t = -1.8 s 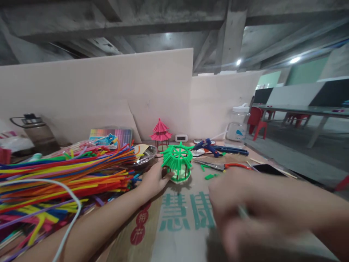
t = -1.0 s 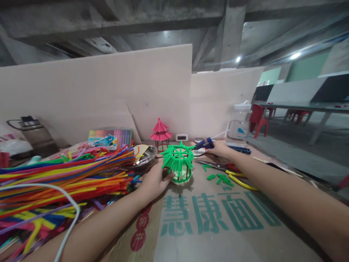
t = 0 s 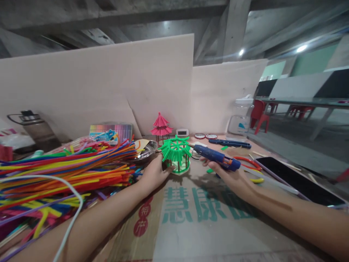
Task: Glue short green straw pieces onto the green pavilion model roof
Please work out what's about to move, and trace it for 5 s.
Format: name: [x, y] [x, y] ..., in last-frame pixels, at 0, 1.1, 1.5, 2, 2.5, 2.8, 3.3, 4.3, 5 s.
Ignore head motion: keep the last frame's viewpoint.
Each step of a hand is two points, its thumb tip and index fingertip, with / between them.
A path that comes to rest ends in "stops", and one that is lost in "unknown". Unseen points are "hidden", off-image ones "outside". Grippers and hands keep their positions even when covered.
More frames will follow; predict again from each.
blue hot glue gun: [216, 156] [212, 166] [212, 166] [211, 167] [211, 168] [211, 168] [211, 166] stops
right hand: [208, 162]/[205, 163] [201, 171]/[209, 167] [202, 172]/[208, 167] [201, 173]/[206, 169] [201, 174]/[205, 170] [201, 174]/[205, 169] [202, 171]/[207, 165] stops

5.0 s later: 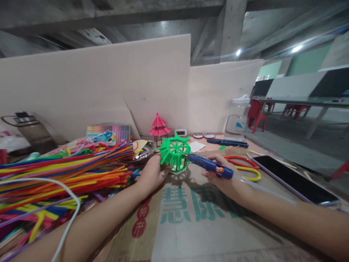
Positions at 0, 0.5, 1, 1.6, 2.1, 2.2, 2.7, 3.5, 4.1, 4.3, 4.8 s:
blue hot glue gun: [210, 165] [208, 167] [208, 166] [202, 133] [204, 139] stops
short green straw piece: hidden hidden hidden hidden hidden hidden hidden [205, 168] [187, 153] hidden hidden
right hand: [201, 170]/[205, 165] [199, 172]/[204, 167] [199, 172]/[203, 167] [200, 139]/[203, 141] [215, 149]/[215, 149] [215, 153]/[215, 155] [211, 170]/[209, 174] [210, 166]/[209, 171] [190, 155]/[192, 164] [186, 161]/[188, 171] [189, 164]/[193, 176]

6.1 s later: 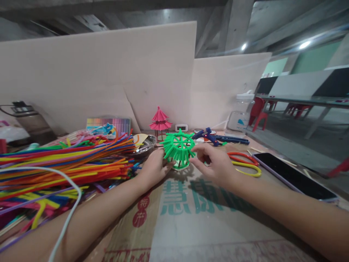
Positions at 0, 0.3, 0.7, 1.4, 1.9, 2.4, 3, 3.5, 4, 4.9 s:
right hand: [191, 159]/[191, 153] [190, 160]/[191, 155] [187, 157]/[191, 168] [184, 158]/[189, 164] [183, 157]/[188, 163] [183, 158]/[187, 163] [182, 167]/[187, 173] [187, 160]/[185, 151] [186, 159]/[186, 151] [185, 171]/[188, 177]

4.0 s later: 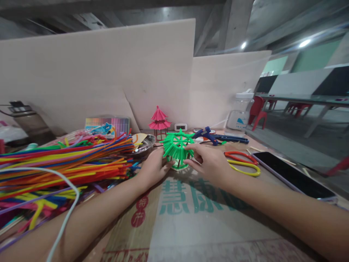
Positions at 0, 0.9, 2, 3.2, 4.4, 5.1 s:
left hand: [174, 162]/[172, 156] [173, 160]/[169, 153] [174, 164]/[174, 165] [178, 166]/[173, 162] [178, 166]/[181, 156] [177, 165]/[175, 158]
right hand: [185, 159]/[185, 150] [184, 170]/[187, 176] [182, 162]/[185, 165] [183, 158]/[187, 161] [184, 159]/[187, 163] [183, 159]/[185, 171]

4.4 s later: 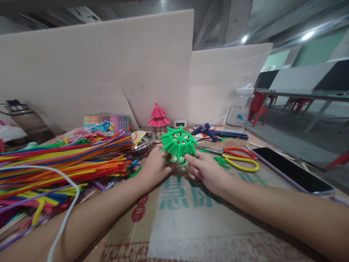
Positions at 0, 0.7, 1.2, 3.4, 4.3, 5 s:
left hand: [177, 163]/[180, 153] [176, 162]/[175, 155] [176, 163]/[180, 152] [171, 158]/[166, 156] [166, 157]/[168, 153] [170, 156]/[168, 156]
right hand: [182, 156]/[186, 159] [182, 155]/[184, 167] [180, 159]/[187, 165] [188, 169]/[197, 166] [199, 151]/[195, 149] [209, 134]/[211, 130]

